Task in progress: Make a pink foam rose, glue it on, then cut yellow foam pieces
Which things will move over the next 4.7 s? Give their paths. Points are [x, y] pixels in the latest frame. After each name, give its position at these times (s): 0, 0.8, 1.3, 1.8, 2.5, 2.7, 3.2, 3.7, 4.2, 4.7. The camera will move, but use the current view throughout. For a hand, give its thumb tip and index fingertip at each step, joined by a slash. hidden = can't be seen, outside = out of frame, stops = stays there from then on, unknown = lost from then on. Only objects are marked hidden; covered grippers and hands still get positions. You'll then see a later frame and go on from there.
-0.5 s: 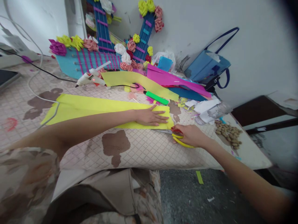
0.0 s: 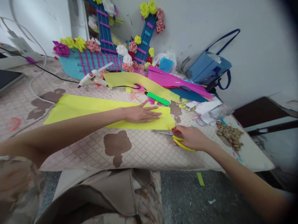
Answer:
red and yellow handled scissors: [173, 133] [168, 132] [168, 132] [168, 132] [165, 132] [165, 132] [161, 131] [161, 131] [158, 131] [157, 131]
left hand: [151, 122]/[162, 119] [147, 123]/[157, 121] [148, 124]/[158, 122] [148, 124]/[158, 122] [147, 124]/[158, 122] [147, 124]/[158, 121] [148, 124]/[158, 121] [148, 124]/[159, 121] [139, 121]/[150, 118] [140, 121]/[150, 119]
right hand: [174, 141]/[174, 132] [170, 140]/[170, 130] [169, 139]/[170, 130] [168, 140]/[170, 130] [165, 139]/[168, 130] [166, 139]/[168, 130] [161, 139]/[164, 129] [162, 140]/[165, 130] [158, 139]/[161, 129] [158, 139]/[162, 130]

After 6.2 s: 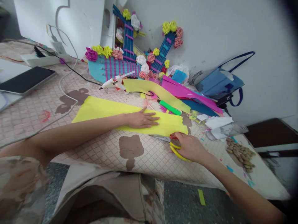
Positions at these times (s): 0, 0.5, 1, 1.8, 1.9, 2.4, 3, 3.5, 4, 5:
red and yellow handled scissors: [170, 140] [174, 141] [173, 142] [169, 140] [169, 140] [166, 139] [167, 140] [168, 140] [167, 139] [162, 137]
narrow yellow foam strip: [136, 129] [146, 133] [144, 130] stops
wide yellow foam sheet: [133, 109] [143, 113] stops
left hand: [152, 127]/[160, 126] [162, 130]/[169, 128] [161, 130]/[169, 128] [161, 130]/[168, 128] [161, 130]/[168, 128] [162, 129]/[168, 128] [163, 129]/[170, 127] [164, 129]/[170, 127] [149, 123]/[156, 123] [148, 124]/[156, 122]
right hand: [170, 148]/[173, 138] [174, 150]/[177, 140] [172, 149]/[177, 141] [169, 148]/[173, 138] [169, 149]/[174, 139] [166, 148]/[170, 138] [167, 148]/[171, 139] [168, 148]/[172, 139] [166, 147]/[170, 138] [162, 145]/[165, 136]

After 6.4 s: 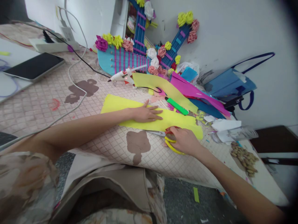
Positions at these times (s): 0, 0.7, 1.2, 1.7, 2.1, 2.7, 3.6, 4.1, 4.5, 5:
red and yellow handled scissors: [165, 134] [164, 134] [161, 134] [160, 133] [157, 133] [157, 133] [152, 133] [148, 132] [147, 132] [156, 134]
left hand: [156, 120]/[163, 120] [142, 119]/[152, 119] [142, 119]/[151, 119] [142, 119]/[151, 119] [142, 119]/[151, 119] [136, 116]/[145, 116] [132, 117]/[141, 117] [132, 117]/[142, 117] [131, 117]/[142, 117] [136, 119]/[146, 118]
right hand: [166, 142]/[169, 133] [164, 143]/[168, 133] [161, 141]/[164, 132] [159, 141]/[163, 131] [157, 140]/[161, 131] [156, 141]/[160, 130] [151, 141]/[156, 132] [148, 139]/[152, 130] [147, 139]/[151, 131] [156, 142]/[161, 133]

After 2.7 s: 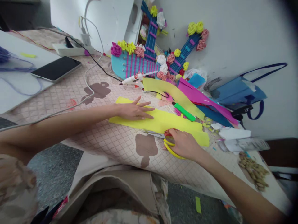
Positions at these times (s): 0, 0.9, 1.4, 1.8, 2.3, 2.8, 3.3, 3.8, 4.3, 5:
red and yellow handled scissors: [164, 137] [159, 137] [156, 135] [154, 136] [164, 138] [176, 144] [168, 141] [165, 141] [163, 140] [163, 139]
narrow yellow foam strip: [161, 126] [161, 126] [161, 126] [161, 126] [163, 127] [175, 133] [172, 129] stops
wide yellow foam sheet: [162, 115] [162, 115] [162, 115] [162, 115] [165, 116] [176, 121] [173, 120] stops
left hand: [145, 119]/[154, 120] [141, 120]/[150, 120] [141, 120]/[151, 120] [141, 120]/[151, 121] [145, 122]/[154, 122] [158, 126]/[166, 125] [146, 121]/[155, 122] [147, 122]/[155, 122] unknown
right hand: [164, 146]/[167, 135] [158, 145]/[164, 136] [155, 143]/[160, 134] [154, 142]/[159, 135] [163, 146]/[168, 137] [175, 153]/[179, 143] [167, 149]/[171, 140] [165, 149]/[169, 140] [162, 148]/[167, 138] [162, 148]/[167, 138]

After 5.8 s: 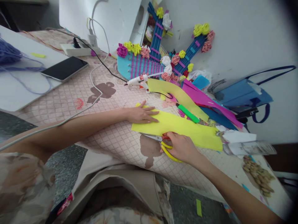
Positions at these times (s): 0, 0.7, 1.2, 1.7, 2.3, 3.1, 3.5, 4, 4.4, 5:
red and yellow handled scissors: [162, 139] [158, 138] [156, 137] [155, 137] [153, 136] [188, 122] [193, 120] [192, 123] [190, 123] [215, 103]
narrow yellow foam strip: [177, 130] [177, 130] [177, 130] [177, 130] [177, 130] [177, 130] [177, 130] [177, 130] [178, 134] [182, 141]
wide yellow foam sheet: [178, 121] [178, 121] [178, 121] [178, 121] [178, 121] [178, 121] [178, 121] [178, 121] [177, 121] [192, 111]
left hand: [150, 123]/[159, 123] [150, 122]/[159, 123] [150, 122]/[159, 123] [150, 122]/[159, 123] [150, 122]/[159, 123] [155, 121]/[162, 117] [152, 112]/[153, 108] [159, 119]/[160, 115] [160, 127]/[159, 127] [161, 130]/[159, 130]
right hand: [161, 147]/[166, 138] [157, 146]/[163, 137] [156, 144]/[162, 136] [154, 144]/[160, 135] [152, 144]/[159, 134] [186, 127]/[187, 122] [194, 125]/[192, 121] [195, 127]/[192, 121] [193, 126]/[191, 121] [214, 108]/[213, 102]

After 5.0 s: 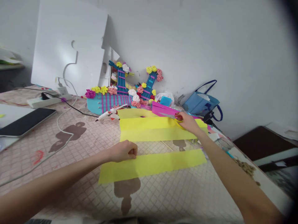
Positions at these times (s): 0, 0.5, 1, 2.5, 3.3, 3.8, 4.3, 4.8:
red and yellow handled scissors: [176, 117] [181, 103] [169, 115] [182, 136] stops
narrow yellow foam strip: [154, 164] [154, 160] [153, 160] [139, 151] [136, 143] [138, 144] [142, 145] [143, 144]
wide yellow foam sheet: [162, 129] [171, 107] [170, 113] stops
left hand: [134, 158]/[134, 158] [134, 154]/[135, 155] [134, 154]/[134, 155] [123, 142]/[122, 145] [134, 149]/[137, 146] [138, 149]/[137, 152] [139, 156]/[142, 149] [139, 156]/[143, 150]
right hand: [179, 121]/[176, 117] [182, 107]/[183, 104] [169, 119]/[170, 116] [181, 138]/[182, 134] [163, 144]/[164, 143] [165, 144]/[166, 144] [170, 147]/[166, 149] [176, 149]/[174, 149]

